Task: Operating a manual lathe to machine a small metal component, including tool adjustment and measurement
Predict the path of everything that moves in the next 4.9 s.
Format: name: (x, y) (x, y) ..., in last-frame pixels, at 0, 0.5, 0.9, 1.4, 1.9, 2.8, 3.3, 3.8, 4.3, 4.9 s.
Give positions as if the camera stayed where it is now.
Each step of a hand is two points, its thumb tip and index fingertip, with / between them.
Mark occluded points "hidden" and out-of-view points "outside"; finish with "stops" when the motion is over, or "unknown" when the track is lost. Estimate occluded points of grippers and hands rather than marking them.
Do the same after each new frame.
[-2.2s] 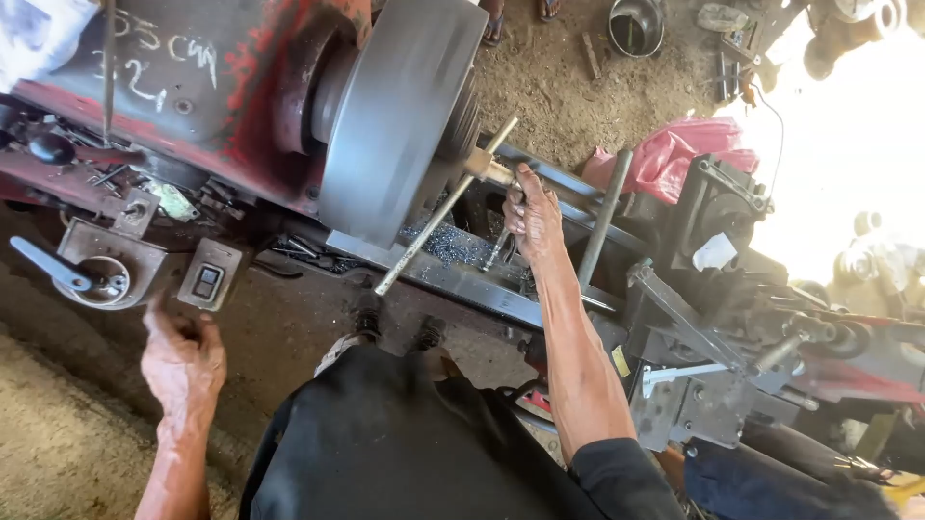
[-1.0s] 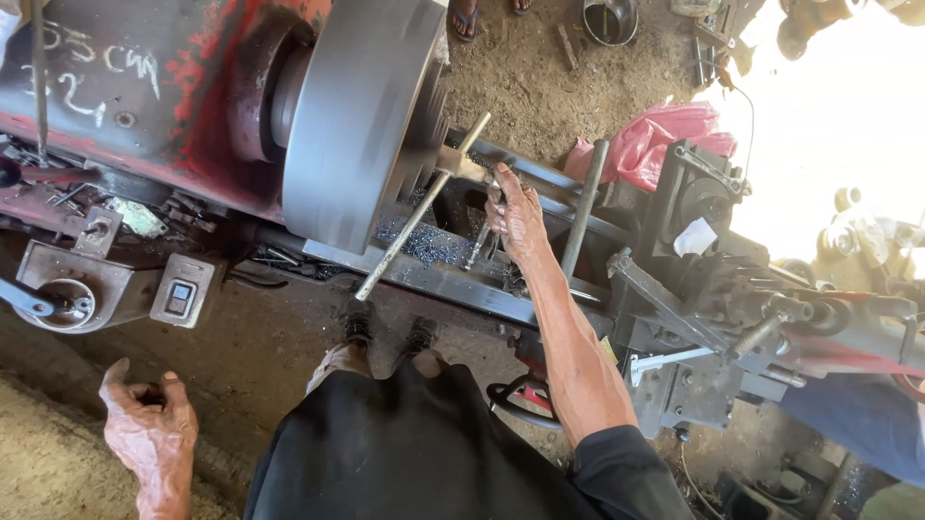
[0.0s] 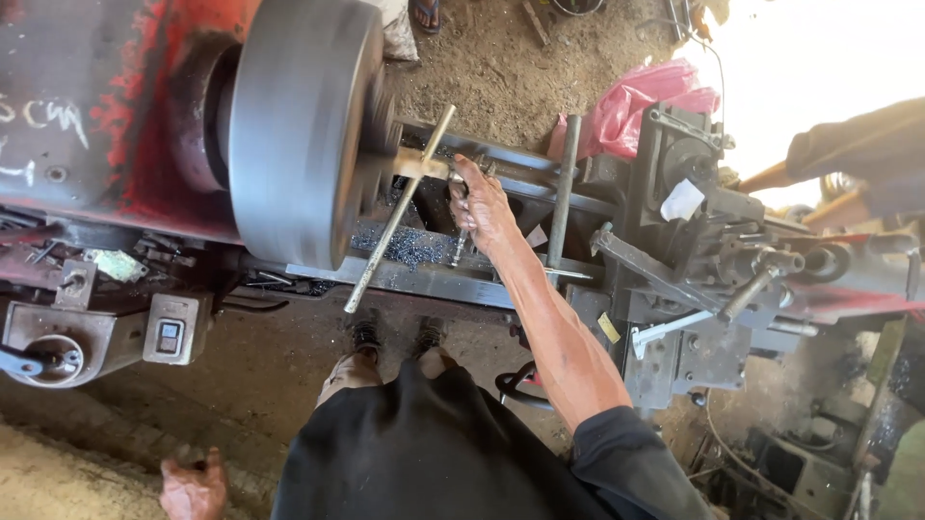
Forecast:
left hand: (215, 443)/(169, 457) (230, 454)/(197, 473) (226, 451)/(194, 469) (237, 464)/(211, 483) (247, 455)/(219, 474) (244, 445)/(222, 459) (247, 454)/(235, 485) (249, 453)/(231, 479) (251, 450)/(238, 465) (250, 443)/(226, 467)
right hand: (454, 160)/(456, 184) (455, 157)/(454, 185) (455, 159)/(450, 176) (459, 161)/(465, 188) (470, 166)/(469, 168) stops

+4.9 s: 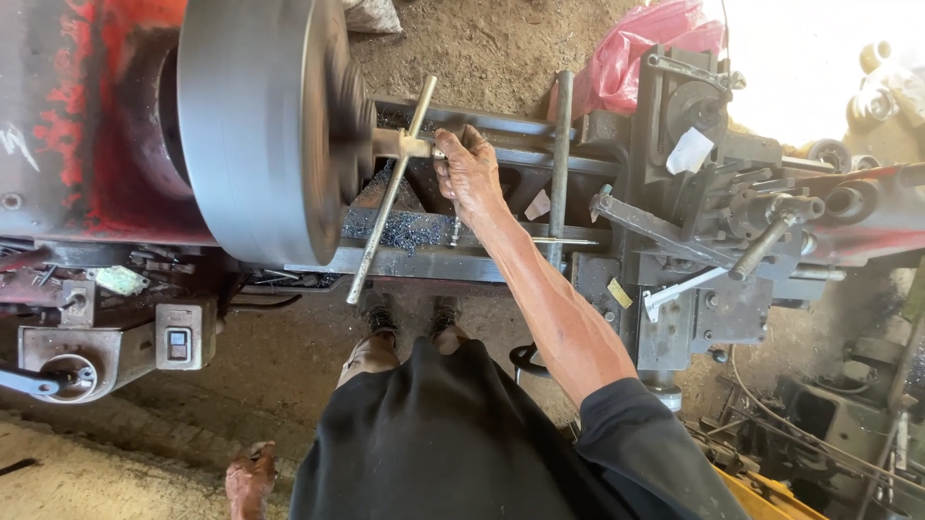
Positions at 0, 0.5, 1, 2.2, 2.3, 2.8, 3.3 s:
small brass bushing: (439, 149) (442, 147) (493, 148) (464, 149) (463, 147) (450, 153) (445, 150)
left hand: (274, 437)/(255, 461) (268, 439)/(258, 449) (239, 451)/(254, 462) (429, 153)/(445, 149) (432, 151)/(444, 144) (440, 163)/(442, 152) (378, 334)/(375, 317)
right hand: (436, 134)/(447, 141) (439, 130)/(446, 135) (492, 134)/(495, 140) (464, 135)/(461, 152) (464, 135)/(461, 152) (453, 139)/(457, 156) (445, 139)/(450, 147)

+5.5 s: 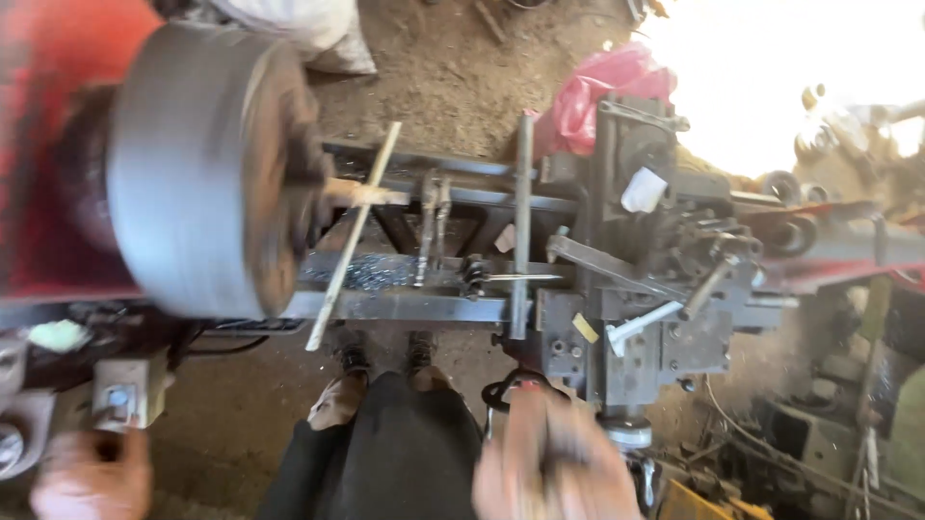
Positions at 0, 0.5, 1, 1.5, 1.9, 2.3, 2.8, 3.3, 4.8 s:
metal impeller with long shaft: (491, 276) (491, 276) (491, 276) (452, 295) (408, 354) (407, 370) (413, 377) (416, 383) (392, 405)
small brass bushing: hidden hidden hidden (680, 395) (661, 395) (675, 400) (650, 406) (657, 413) hidden
left hand: (134, 416)/(89, 410) (475, 317)/(468, 250) (496, 306)/(495, 252) (472, 320)/(452, 275) (433, 372)/(406, 331) (427, 388)/(404, 351) (432, 398)/(407, 354) (435, 403)/(417, 360) (383, 405)/(403, 392)

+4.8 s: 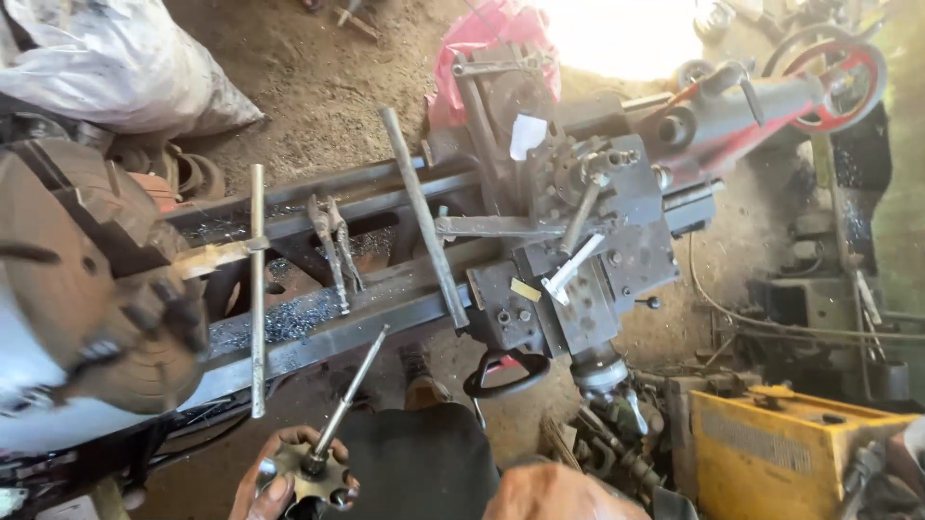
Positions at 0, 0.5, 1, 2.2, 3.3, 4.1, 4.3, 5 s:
metal impeller with long shaft: (318, 456) (291, 470) (292, 467) (282, 469) (280, 468) (287, 451) (281, 463) (297, 448)
small brass bushing: hidden (414, 278) (355, 312) (316, 386) (323, 388) (310, 391) (320, 393) (328, 387)
left hand: (288, 466)/(322, 440) (272, 498)/(283, 455) (282, 497)/(286, 458) (283, 485)/(272, 460) (288, 485)/(267, 467) (302, 481)/(263, 446) (288, 493)/(264, 450) (323, 475)/(257, 454)

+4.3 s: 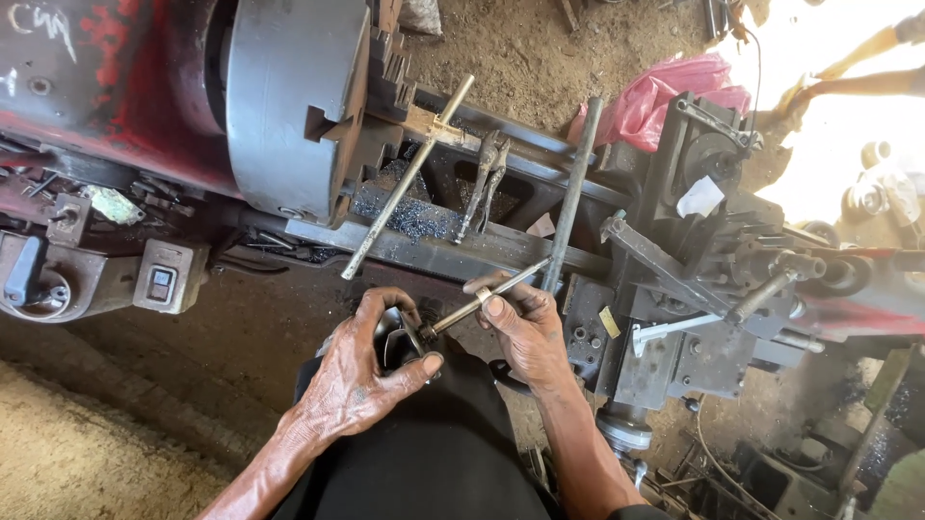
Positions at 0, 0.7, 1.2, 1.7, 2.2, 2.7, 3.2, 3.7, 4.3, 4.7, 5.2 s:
metal impeller with long shaft: (431, 331) (431, 326) (419, 344) (422, 362) (416, 339) (412, 359) (427, 373) (395, 368) (408, 357) (415, 347) (415, 351)
small brass bushing: (484, 296) (479, 295) (475, 316) (486, 345) (472, 317) (482, 334) (499, 349) (503, 370) (495, 338) (483, 332) (503, 337)
left hand: (437, 358)/(414, 311) (437, 361)/(405, 310) (411, 365)/(415, 326) (410, 360)/(406, 323) (420, 374)/(398, 313) (415, 393)/(395, 331) (425, 371)/(420, 367) (376, 327)/(399, 358) (420, 386)/(394, 325) (404, 367)/(411, 347) (419, 383)/(412, 320)
right hand: (490, 302)/(469, 292) (480, 294)/(464, 292) (474, 326)/(464, 322) (476, 339)/(495, 353) (464, 298)/(489, 337) (478, 324)/(498, 358) (489, 342)/(517, 362) (495, 373)/(516, 388) (491, 330)/(500, 370) (474, 323)/(494, 364) (499, 341)/(498, 360)

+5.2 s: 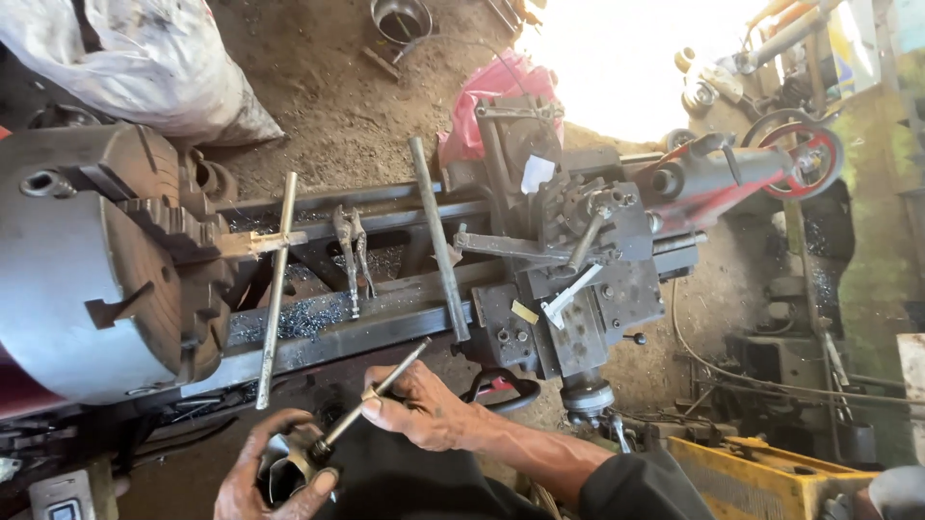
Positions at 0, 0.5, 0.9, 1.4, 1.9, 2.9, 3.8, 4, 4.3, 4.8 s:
metal impeller with long shaft: (321, 448) (348, 457) (336, 446) (304, 457) (330, 471) (304, 463) (331, 450) (321, 454) (296, 467) (309, 505)
small brass bushing: (371, 397) (388, 406) (390, 402) (350, 405) (365, 417) (374, 414) hidden hidden hidden hidden
left hand: (335, 475)/(308, 421) (332, 457)/(348, 443) (339, 475)/(326, 448) (314, 486)/(293, 442) (299, 467)/(325, 461) (299, 495)/(315, 489) (313, 432)/(329, 446) (313, 457)/(312, 429) (319, 494)/(283, 454) outside
right hand: (362, 405)/(382, 418) (376, 407)/(404, 429) (378, 391)/(410, 415) (345, 439)/(367, 418) (342, 417)/(392, 414) (359, 411)/(389, 421) (307, 407)/(351, 397) (329, 399)/(368, 391) (375, 387)/(377, 405) outside

